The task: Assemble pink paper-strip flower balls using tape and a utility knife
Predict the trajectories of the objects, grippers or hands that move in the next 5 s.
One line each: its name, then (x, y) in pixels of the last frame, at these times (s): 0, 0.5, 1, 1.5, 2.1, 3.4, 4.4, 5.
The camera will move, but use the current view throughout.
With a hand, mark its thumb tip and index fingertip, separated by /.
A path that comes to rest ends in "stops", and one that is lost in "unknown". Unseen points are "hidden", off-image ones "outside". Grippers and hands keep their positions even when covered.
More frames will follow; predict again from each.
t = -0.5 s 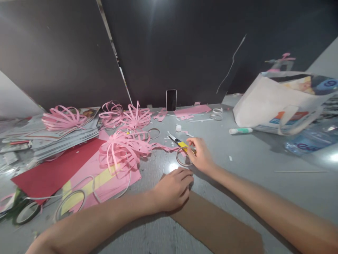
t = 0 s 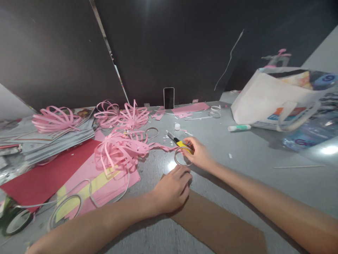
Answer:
thin roll of white tape: (183, 157) (184, 155) (182, 162) (180, 165) (182, 160) (180, 163) (178, 160) (181, 162)
left hand: (187, 185)/(192, 185) (180, 176)/(188, 165) (186, 181)/(191, 175) (182, 168)/(183, 176) (184, 169)/(187, 173) (181, 170)/(184, 171) (186, 167)/(187, 168) (188, 171)/(190, 175)
right hand: (182, 149)/(183, 143) (186, 144)/(185, 145) (185, 154)/(182, 153) (188, 164)/(178, 156) (184, 156)/(176, 150) (184, 159)/(177, 155) (183, 160)/(180, 154) (184, 158)/(176, 152)

